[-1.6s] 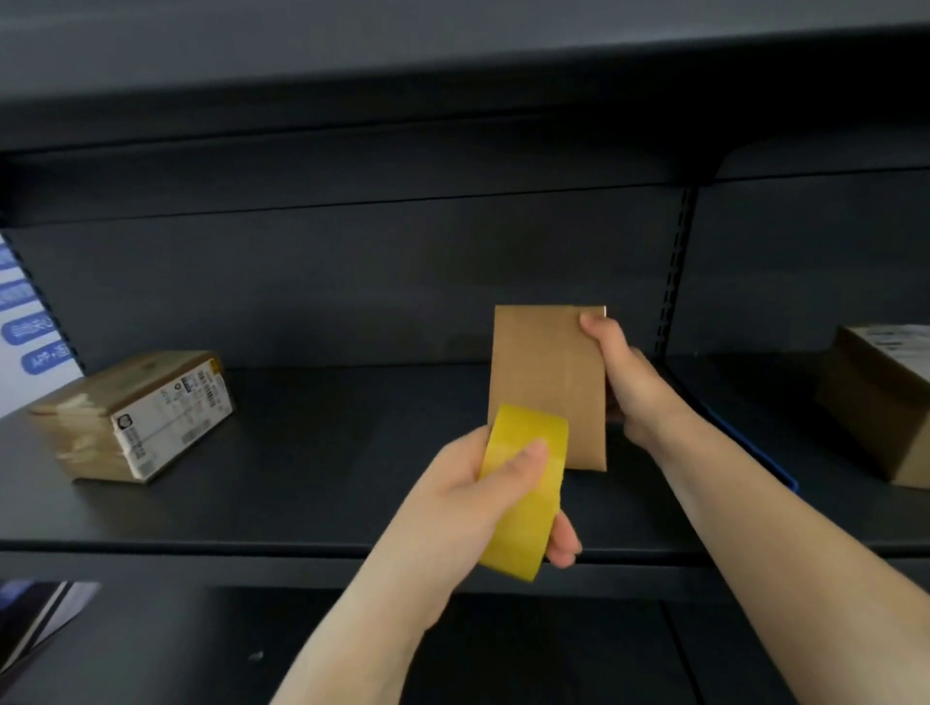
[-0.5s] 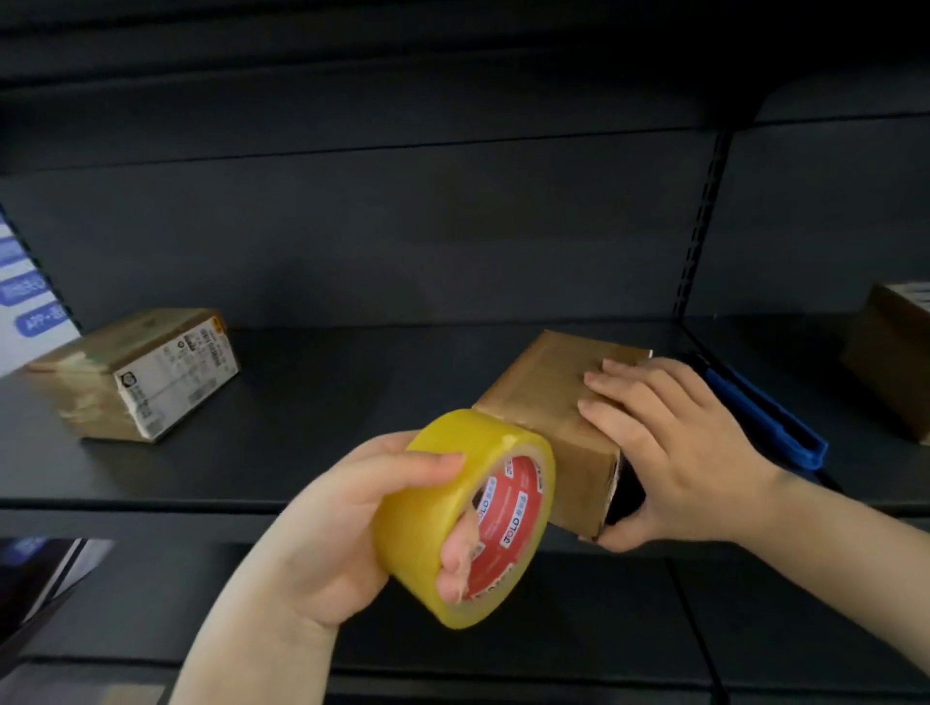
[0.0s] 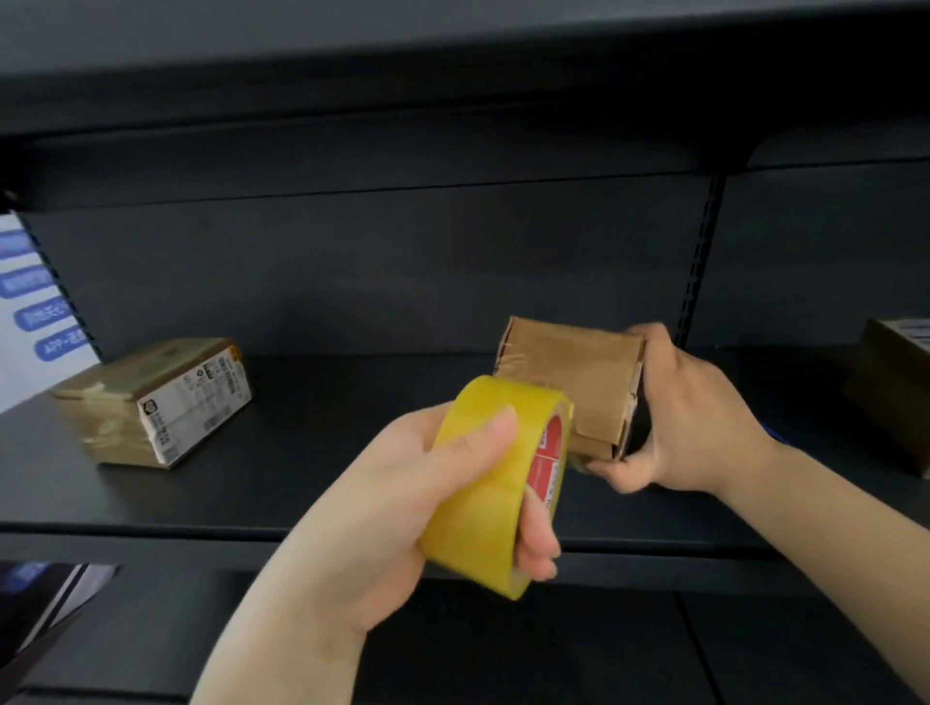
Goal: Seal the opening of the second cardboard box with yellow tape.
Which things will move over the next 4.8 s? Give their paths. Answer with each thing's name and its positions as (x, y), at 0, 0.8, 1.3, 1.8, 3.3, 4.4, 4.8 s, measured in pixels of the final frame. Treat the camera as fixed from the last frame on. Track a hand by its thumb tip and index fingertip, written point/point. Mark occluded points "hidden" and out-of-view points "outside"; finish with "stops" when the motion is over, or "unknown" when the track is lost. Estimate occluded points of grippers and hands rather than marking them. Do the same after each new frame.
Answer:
yellow tape roll: (498, 484) (554, 480) (590, 501) (553, 486) (533, 465) (545, 455) (555, 459)
small cardboard box with a pinhole and label: (571, 390) (572, 386) (570, 391) (566, 409) (558, 371) (533, 399) (533, 399)
blue utility knife: (773, 435) (773, 435) (773, 435) (773, 435) hidden (727, 405) (625, 376)
left hand: (530, 418)/(559, 460) (606, 457)/(601, 443) (631, 464)/(632, 461) (584, 413)/(602, 434) (573, 423)/(516, 371) (572, 394)/(554, 349) (572, 391)/(550, 348)
right hand: (590, 471)/(611, 346) (612, 308)/(590, 348) (588, 316)/(558, 368) (580, 342)/(580, 313) (569, 418)/(574, 335) (720, 432)/(746, 410) (618, 393)/(577, 341)

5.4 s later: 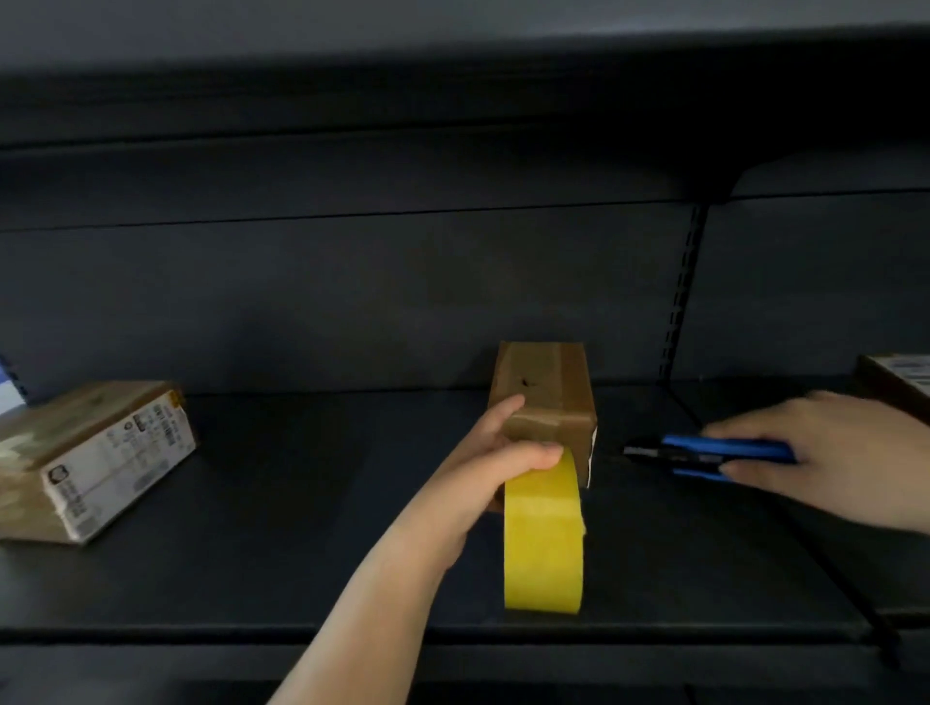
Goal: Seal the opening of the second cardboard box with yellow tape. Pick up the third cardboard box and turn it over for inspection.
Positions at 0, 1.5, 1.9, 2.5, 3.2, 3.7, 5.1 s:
yellow tape roll: (543, 531) hidden hidden outside (839, 506) outside outside
blue utility knife: (719, 455) (726, 498) (704, 482) outside outside stops
right hand: (704, 464)/(668, 432) (483, 513)/(481, 390) (692, 492)/(707, 419) outside outside outside unknown

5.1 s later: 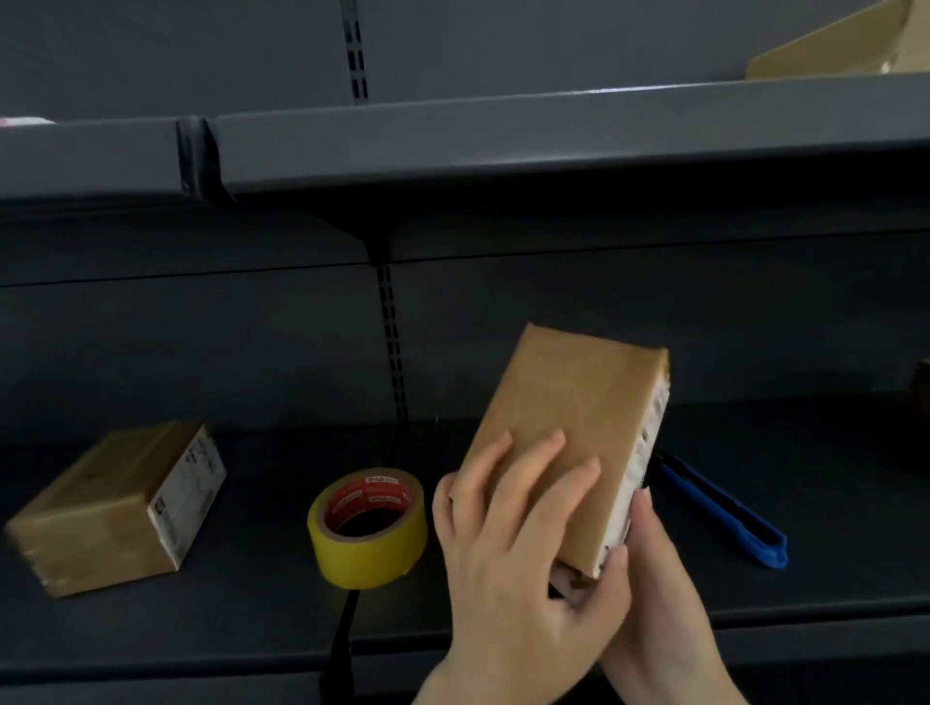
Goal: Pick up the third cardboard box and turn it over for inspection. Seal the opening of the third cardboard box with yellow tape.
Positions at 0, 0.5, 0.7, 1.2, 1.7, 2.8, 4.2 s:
yellow tape roll: (368, 526) (368, 526) (368, 526) (365, 519) (465, 498) (554, 558) (551, 550)
small cardboard box with a scratch and label: hidden (567, 471) (556, 488) (543, 464) stops

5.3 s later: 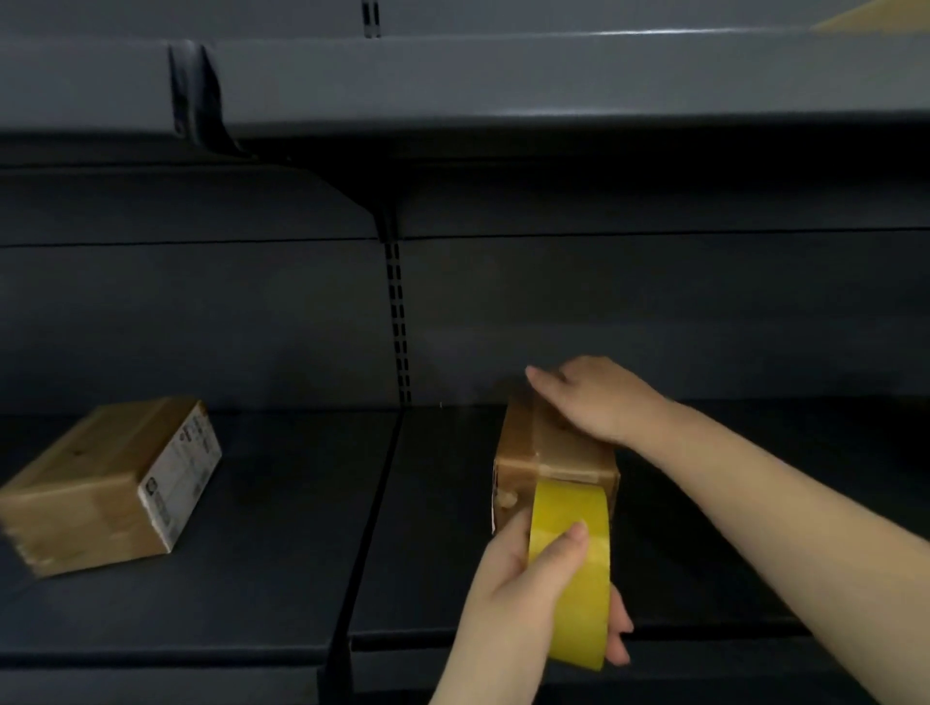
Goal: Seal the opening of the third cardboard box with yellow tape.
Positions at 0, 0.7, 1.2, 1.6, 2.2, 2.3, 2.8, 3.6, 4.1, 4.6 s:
yellow tape roll: (570, 574) (565, 573) (563, 575) (537, 592) (400, 656) (407, 649) (496, 567) (567, 595) (539, 617) (470, 664)
small cardboard box with a scratch and label: (554, 461) (554, 461) (554, 461) (566, 473) (531, 541) (533, 543) (574, 463) (581, 447) (558, 489) (559, 536)
left hand: (589, 524)/(601, 522) (585, 532)/(594, 522) (589, 538)/(599, 531) (565, 558)/(583, 561) (368, 621)/(441, 584) (383, 641)/(457, 573) (507, 502)/(540, 531) (597, 530)/(598, 557) (566, 553)/(581, 578) (475, 567)/(526, 620)
right hand: (521, 363)/(539, 394) (538, 371)/(549, 380) (604, 412)/(555, 417) (612, 478)/(586, 413) (518, 663)/(519, 499) (530, 646)/(536, 490) (552, 546)/(601, 404) (628, 361)/(599, 393) (601, 397)/(610, 377) (568, 669)/(555, 490)

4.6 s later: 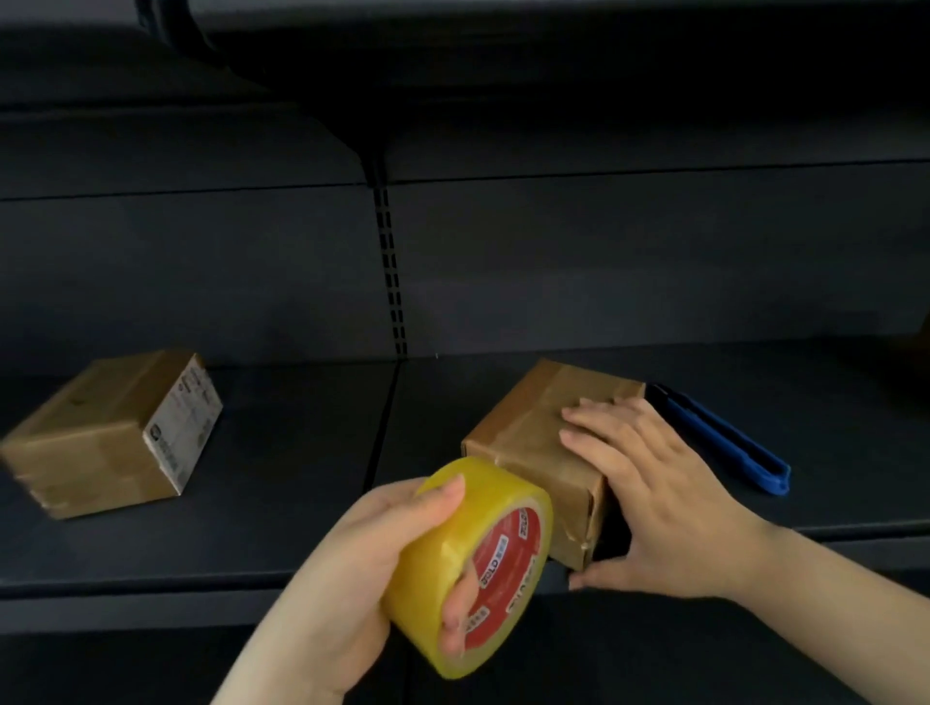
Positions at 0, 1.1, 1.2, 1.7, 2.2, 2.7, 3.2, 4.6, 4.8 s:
yellow tape roll: (469, 565) (551, 542) (533, 513) (563, 541) (552, 491) (527, 461) (539, 449) stops
blue utility knife: (722, 439) (722, 439) (722, 439) (722, 439) hidden hidden hidden (673, 371) (595, 359)
small cardboard box with a scratch and label: (552, 454) (556, 399) (553, 392) (542, 418) (547, 400) (536, 382) (528, 369) (531, 362) (531, 362)
left hand: (472, 480)/(522, 529) (552, 469)/(584, 479) (563, 475)/(582, 468) (593, 483)/(598, 487) (571, 439)/(584, 444) (577, 428)/(515, 374) (558, 411)/(541, 384) (549, 379)/(530, 343) (551, 379)/(529, 341)
right hand: (562, 581)/(549, 421) (591, 325)/(580, 329) (591, 315)/(577, 326) (550, 335)/(567, 351) (520, 367)/(508, 342) (507, 346)/(503, 327) (507, 333)/(499, 318) (673, 387)/(662, 359) (605, 371)/(557, 331)

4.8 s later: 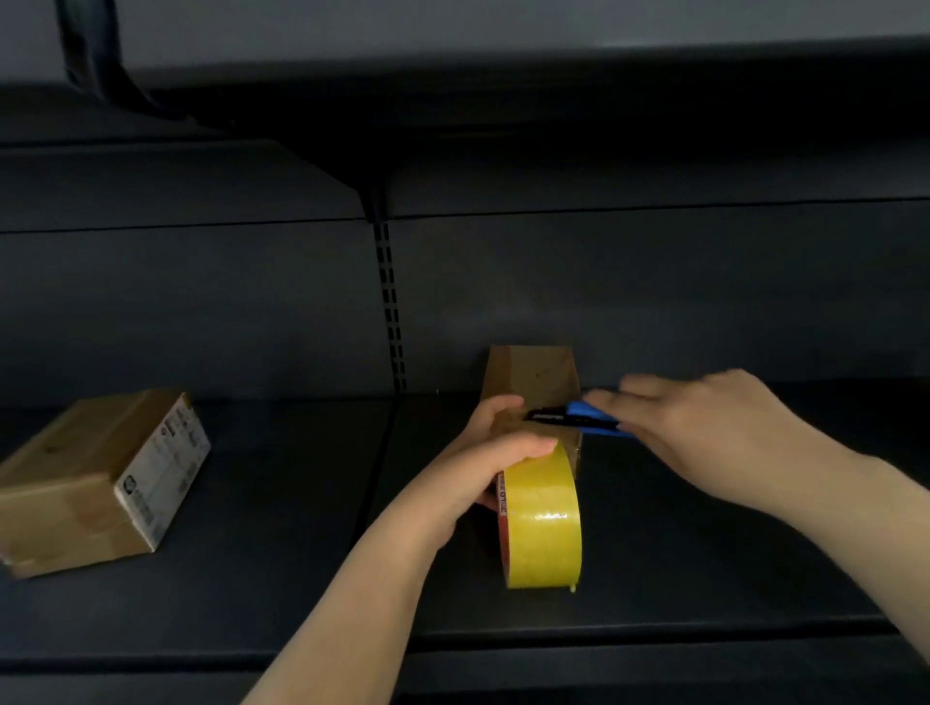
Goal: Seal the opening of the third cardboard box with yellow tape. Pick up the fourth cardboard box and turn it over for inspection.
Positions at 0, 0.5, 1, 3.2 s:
yellow tape roll: (539, 515) (539, 521) (531, 539) (874, 536)
blue utility knife: (603, 420) (667, 449) (738, 509) outside
left hand: (555, 439)/(533, 389) (556, 446)/(534, 395) (549, 458)/(535, 407) outside/(854, 418)
right hand: (614, 427)/(562, 382) (660, 448)/(608, 427) (647, 427)/(617, 383) outside

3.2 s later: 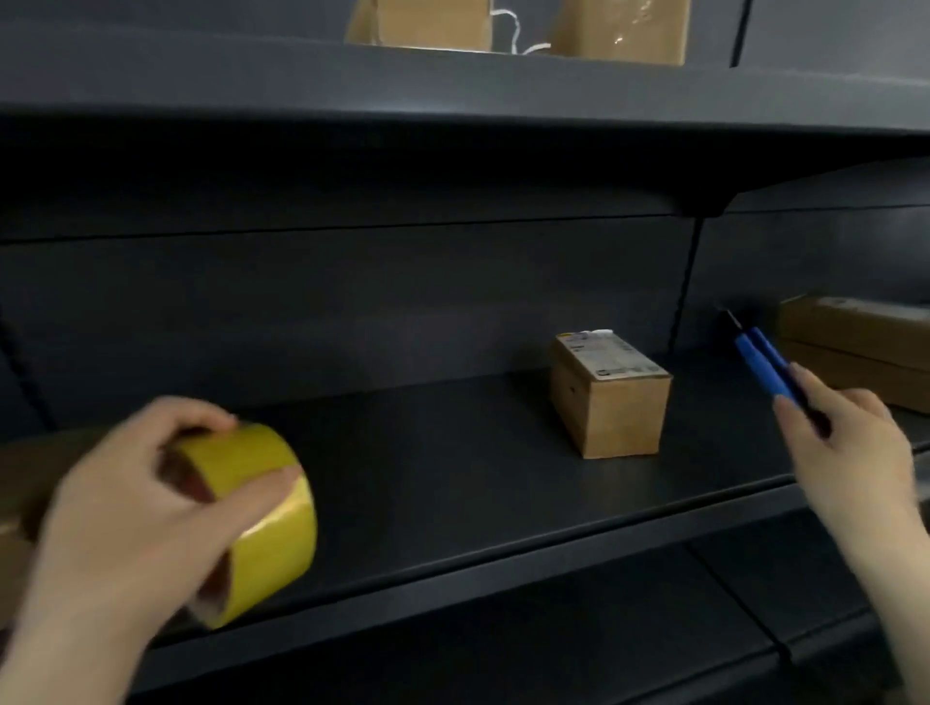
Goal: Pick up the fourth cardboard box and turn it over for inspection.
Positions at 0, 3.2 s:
yellow tape roll: (240, 523) (512, 427)
left hand: (302, 484)/(244, 419) (610, 388)/(582, 356)
right hand: (779, 395)/(797, 358) (740, 396)/(664, 348)

